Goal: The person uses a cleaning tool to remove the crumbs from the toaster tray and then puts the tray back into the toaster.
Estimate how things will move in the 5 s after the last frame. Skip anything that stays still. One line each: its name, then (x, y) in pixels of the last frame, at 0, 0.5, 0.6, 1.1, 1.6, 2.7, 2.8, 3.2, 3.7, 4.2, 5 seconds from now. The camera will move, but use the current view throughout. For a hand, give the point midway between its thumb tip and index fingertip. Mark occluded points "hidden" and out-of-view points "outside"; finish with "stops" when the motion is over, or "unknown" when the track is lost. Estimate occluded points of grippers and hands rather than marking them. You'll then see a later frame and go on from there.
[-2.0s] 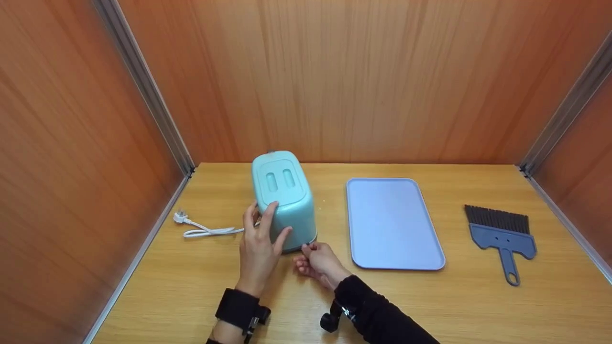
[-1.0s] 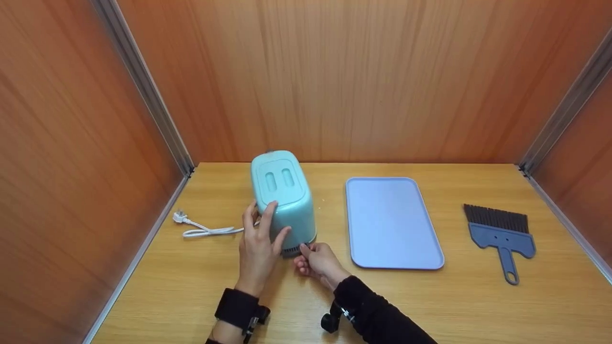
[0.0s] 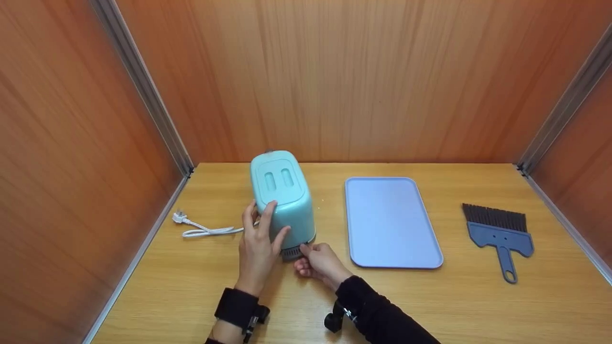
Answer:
metal crumb tray with grey handle: (293, 254) (294, 254) (295, 254) (296, 257) (298, 260) (301, 265) (301, 266) (302, 267) (304, 271) (306, 274) (312, 279)
right hand: (294, 252) (294, 254) (294, 255) (298, 260) (300, 267) (306, 278) (306, 279) (307, 282) (312, 288) (316, 296) (324, 304)

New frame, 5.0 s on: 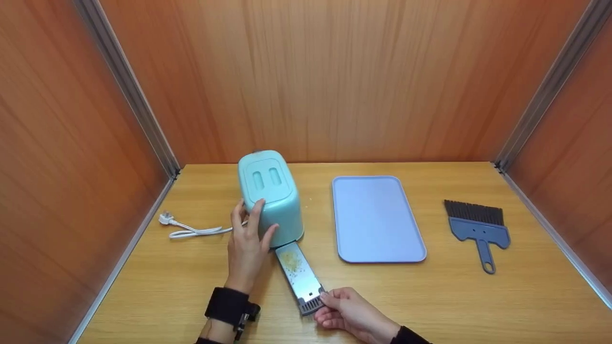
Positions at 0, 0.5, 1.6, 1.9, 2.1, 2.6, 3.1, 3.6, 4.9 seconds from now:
metal crumb tray with grey handle: (300, 276) (311, 273) (335, 245) (341, 238) (346, 233) (356, 220) (354, 217) (350, 216) (344, 218)
left hand: (267, 213) (268, 213) (272, 212) (283, 214) (295, 218) (325, 231) (336, 234) (339, 233) (330, 232)
right hand: (313, 300) (323, 298) (344, 271) (349, 264) (352, 260) (356, 248) (348, 244) (343, 243) (348, 253)

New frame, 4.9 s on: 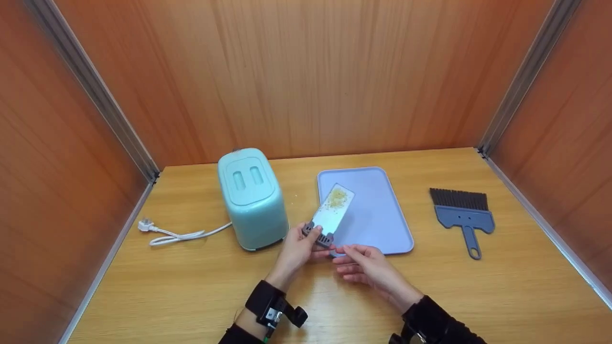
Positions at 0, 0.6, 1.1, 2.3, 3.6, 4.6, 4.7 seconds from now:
blue hand brush with dark bristles: (463, 214) (463, 214) (463, 214) (466, 215) (469, 208) (399, 190) (387, 193)
right hand: (335, 249) (397, 226) (449, 224) (472, 239) (482, 227) (414, 210) (403, 213)

